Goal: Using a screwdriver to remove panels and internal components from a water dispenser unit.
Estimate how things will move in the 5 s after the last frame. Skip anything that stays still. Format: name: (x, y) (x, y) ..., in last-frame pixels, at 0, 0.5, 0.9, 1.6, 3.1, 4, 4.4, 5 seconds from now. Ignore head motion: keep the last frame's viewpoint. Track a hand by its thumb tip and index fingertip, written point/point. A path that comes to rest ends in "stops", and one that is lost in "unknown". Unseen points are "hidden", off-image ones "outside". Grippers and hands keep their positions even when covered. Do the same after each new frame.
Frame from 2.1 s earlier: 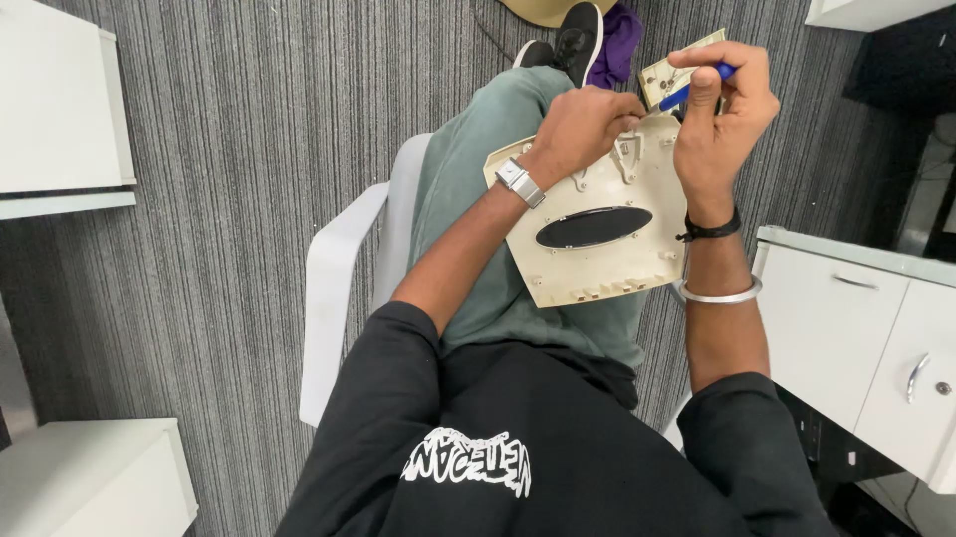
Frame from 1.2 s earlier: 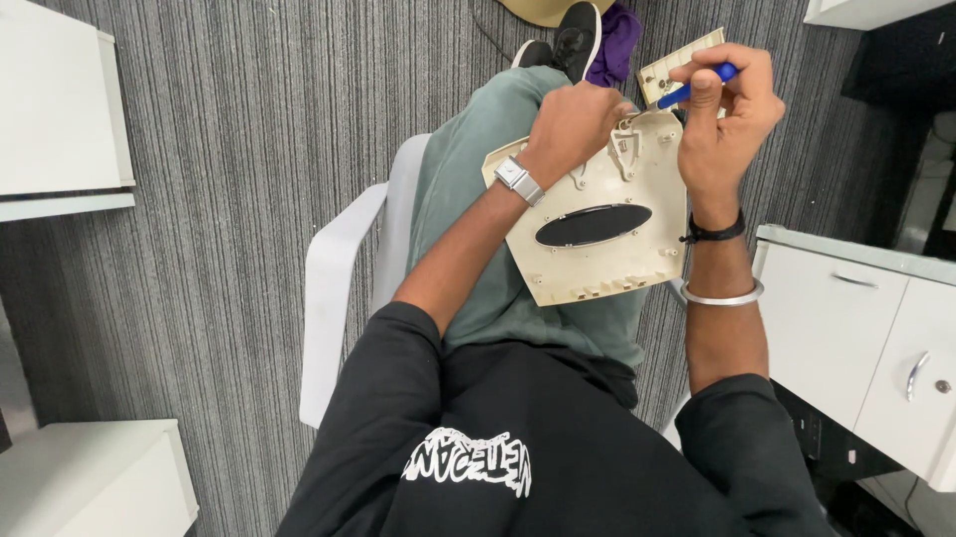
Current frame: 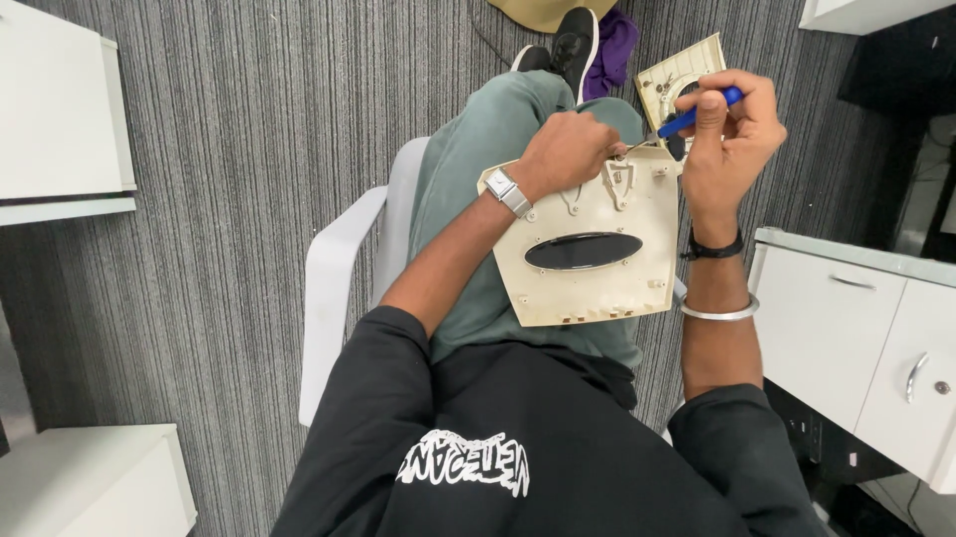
blue-handled screwdriver: (683, 121) (672, 125) (660, 122) (684, 85) (674, 85) (657, 112) (662, 114) (668, 118)
left hand: (620, 149)/(609, 151) (633, 151)/(635, 146) (629, 147)/(624, 146) (624, 150)/(623, 146) (622, 140)/(622, 135) (627, 146)/(622, 144) (652, 133)/(641, 129) (649, 139)/(652, 131)
right hand: (704, 90)/(706, 82) (687, 101)/(696, 88) (678, 101)/(678, 93) (706, 75)/(676, 94) (690, 47)/(675, 109) (701, 85)/(679, 76) (700, 91)/(670, 94) (714, 90)/(678, 94)

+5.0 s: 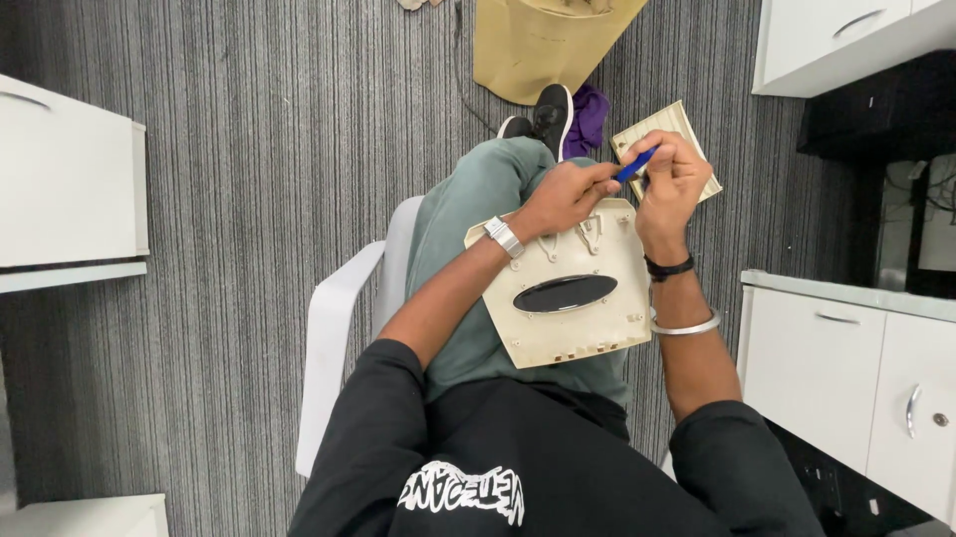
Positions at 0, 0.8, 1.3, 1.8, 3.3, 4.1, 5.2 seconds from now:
blue-handled screwdriver: (630, 169) (628, 160) (627, 165) (633, 166) (682, 204) (661, 192) (664, 198)
left hand: (618, 187)/(620, 179) (616, 183)/(616, 172) (613, 189)/(607, 184) (596, 203)/(592, 191) (565, 150)/(574, 172) (565, 151)/(572, 172) (581, 195)/(572, 192)
right hand: (665, 144)/(637, 148) (636, 150)/(645, 134) (642, 148)/(653, 135) (657, 147)/(636, 146) (663, 179)/(657, 186) (685, 158)/(654, 189) (692, 161)/(661, 196)

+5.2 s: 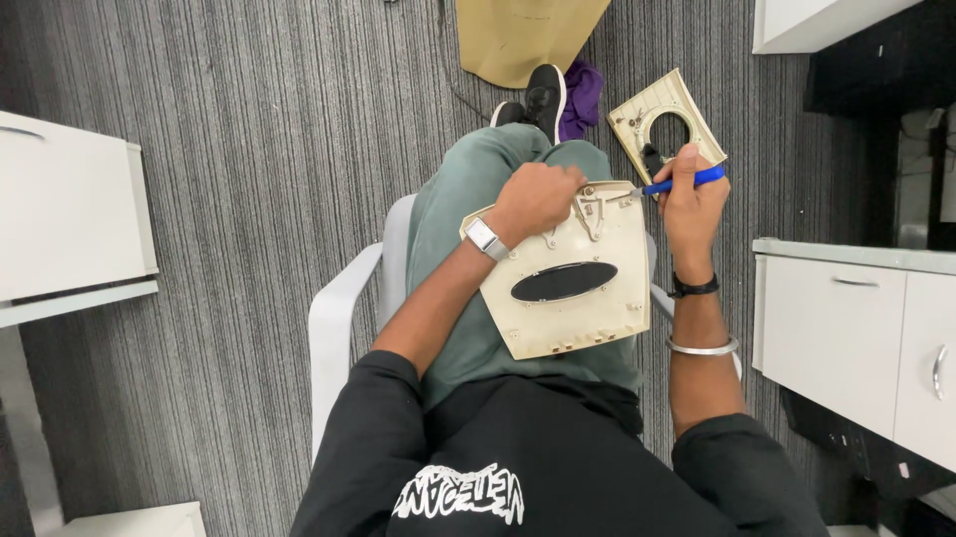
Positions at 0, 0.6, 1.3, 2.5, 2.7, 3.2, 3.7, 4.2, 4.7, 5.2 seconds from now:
blue-handled screwdriver: (663, 186) (663, 302) (640, 294) (628, 291) (614, 288) (641, 284) (637, 215) (628, 223) (581, 240) (581, 231)
cream front panel with oval window: (563, 270) (542, 303) (527, 310) (529, 276) (529, 276) (529, 276) (539, 255) (541, 268) stops
cream and yellow tap lever: (589, 218) (589, 218) (589, 218) (589, 218) (589, 218) (589, 218) (589, 218) (589, 218) (589, 218) (541, 214)
left hand: (578, 187)/(569, 183) (569, 222)/(560, 204) (539, 228)/(544, 211) (558, 202)/(567, 234) (559, 203)/(571, 235) (542, 189)/(539, 227) (478, 159)/(479, 168) (494, 198)/(492, 193) (502, 201)/(497, 204) (505, 204)/(498, 205)
right hand: (691, 148)/(661, 184) (677, 304)/(658, 298) (643, 289)/(638, 284) (668, 302)/(640, 285) (636, 293)/(622, 282) (685, 290)/(655, 282) (617, 202)/(626, 207) (589, 225)/(624, 194) (562, 234)/(580, 232) (561, 230)/(579, 226)

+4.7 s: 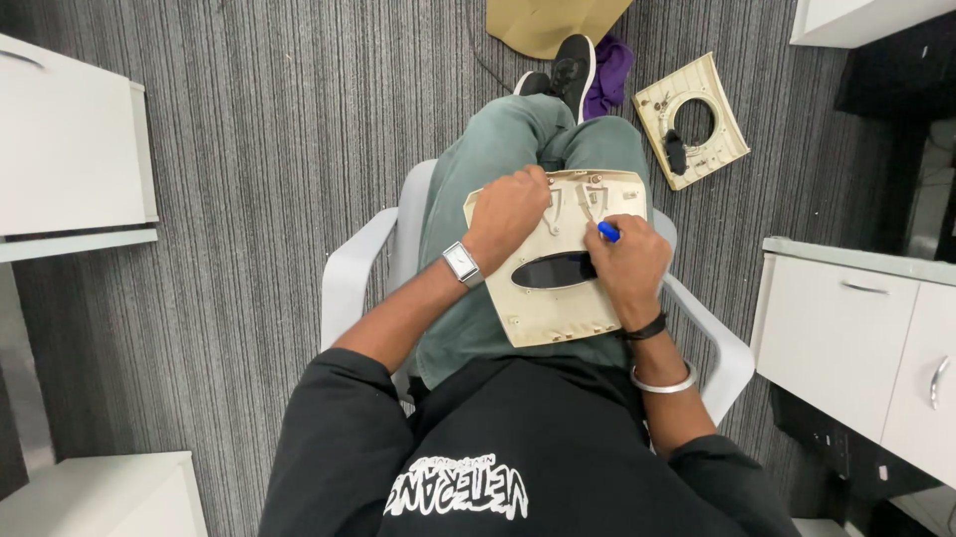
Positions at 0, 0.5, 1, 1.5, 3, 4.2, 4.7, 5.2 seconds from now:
blue-handled screwdriver: (609, 233) (609, 223) (618, 223) (717, 220) (593, 263) (604, 200) (605, 206) (598, 199)
cream front panel with oval window: (563, 258) (563, 260) (563, 261) (568, 266) (575, 260) (580, 276) stops
cream and yellow tap lever: (595, 200) (595, 202) (595, 201) (580, 203) (580, 203) (569, 206) stops
left hand: (530, 186)/(526, 188) (534, 189)/(527, 190) (537, 190)/(526, 190) (528, 192)/(524, 183) (509, 226)/(506, 223) (513, 231)/(510, 231) stops
right hand: (590, 225)/(609, 225) (589, 221)/(608, 218) (593, 220)/(618, 222) (725, 176)/(688, 191) (599, 286)/(578, 260) (574, 212)/(599, 187) (580, 218)/(600, 189) (570, 210)/(594, 185)

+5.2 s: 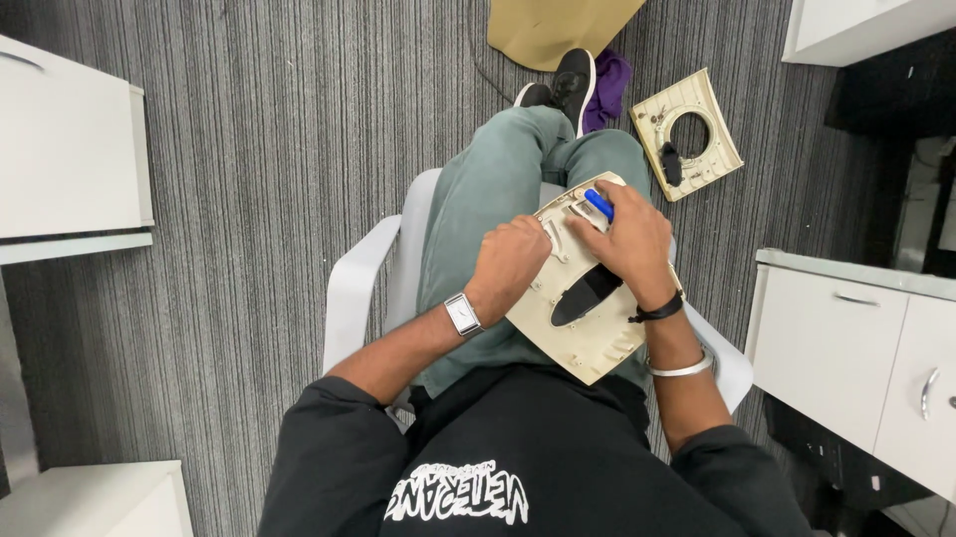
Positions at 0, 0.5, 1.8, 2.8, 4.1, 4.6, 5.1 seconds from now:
blue-handled screwdriver: (600, 204) (608, 207) (684, 205) (818, 235) (866, 331) (755, 332) (750, 331)
cream front panel with oval window: (586, 280) (587, 282) (594, 277) (594, 277) (827, 241) (735, 247) (725, 247)
cream and yellow tap lever: (587, 213) (593, 218) (667, 198) (837, 218) outside (805, 285) (794, 276)
small metal screws: hidden hidden (526, 188) hidden (674, 127) hidden hidden
left hand: (518, 237)/(516, 232) (524, 235)/(523, 235) (532, 141)/(563, 167) (534, 128)/(513, 163) (681, 110)/(690, 118) (674, 126)/(684, 130) (686, 85)/(691, 115)
right hand: (574, 215)/(597, 191) (578, 212)/(598, 189) (688, 169)/(637, 162) (861, 192)/(790, 184) (823, 307)/(833, 312) (727, 310)/(732, 318) (723, 311)/(728, 316)

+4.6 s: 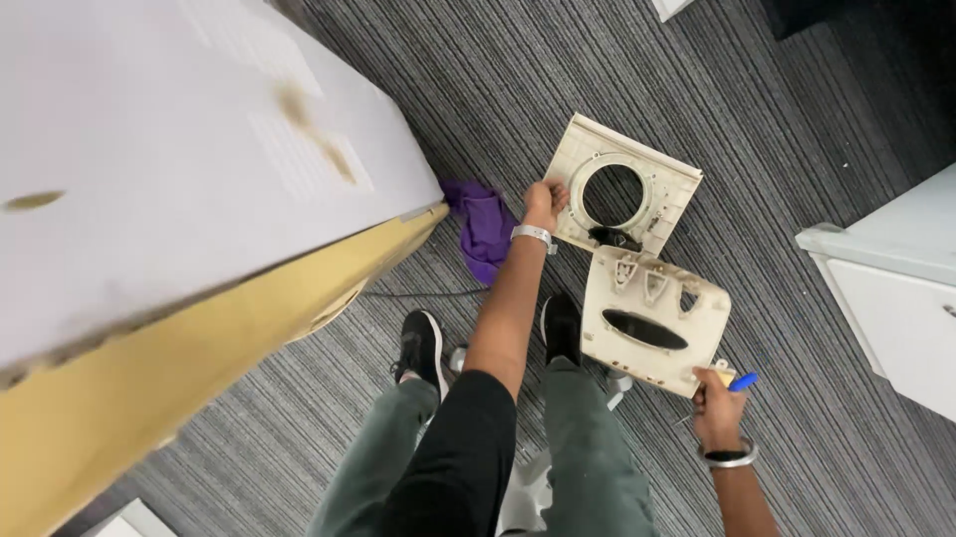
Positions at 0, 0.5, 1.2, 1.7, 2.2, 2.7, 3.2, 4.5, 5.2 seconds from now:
blue-handled screwdriver: (739, 385) (730, 391) (787, 444) (656, 297) (605, 247) (618, 305) outside (610, 309) (599, 304)
cream front panel with oval window: (651, 319) (644, 319) (634, 426) (408, 525) (409, 474) outside outside outside outside
cream and yellow tap lever: (721, 373) (714, 380) (760, 428) (627, 297) (580, 252) hidden hidden hidden hidden
cream and yellow tap lever: (623, 274) (623, 274) (623, 274) (623, 274) (623, 274) (623, 274) (623, 274) (597, 285) (504, 256)
left hand: (548, 183)/(560, 181) (529, 145)/(564, 152) (568, 343)/(573, 312) (321, 522)/(333, 486) (309, 497)/(315, 460) (304, 523)/(316, 484) outside outside outside
right hand: (697, 370)/(706, 378) (689, 378)/(699, 381) (723, 430)/(739, 430) (643, 280)/(617, 295) (581, 236)/(580, 243) (584, 296)/(579, 299) outside (605, 273)/(592, 285) (578, 294)/(562, 292)

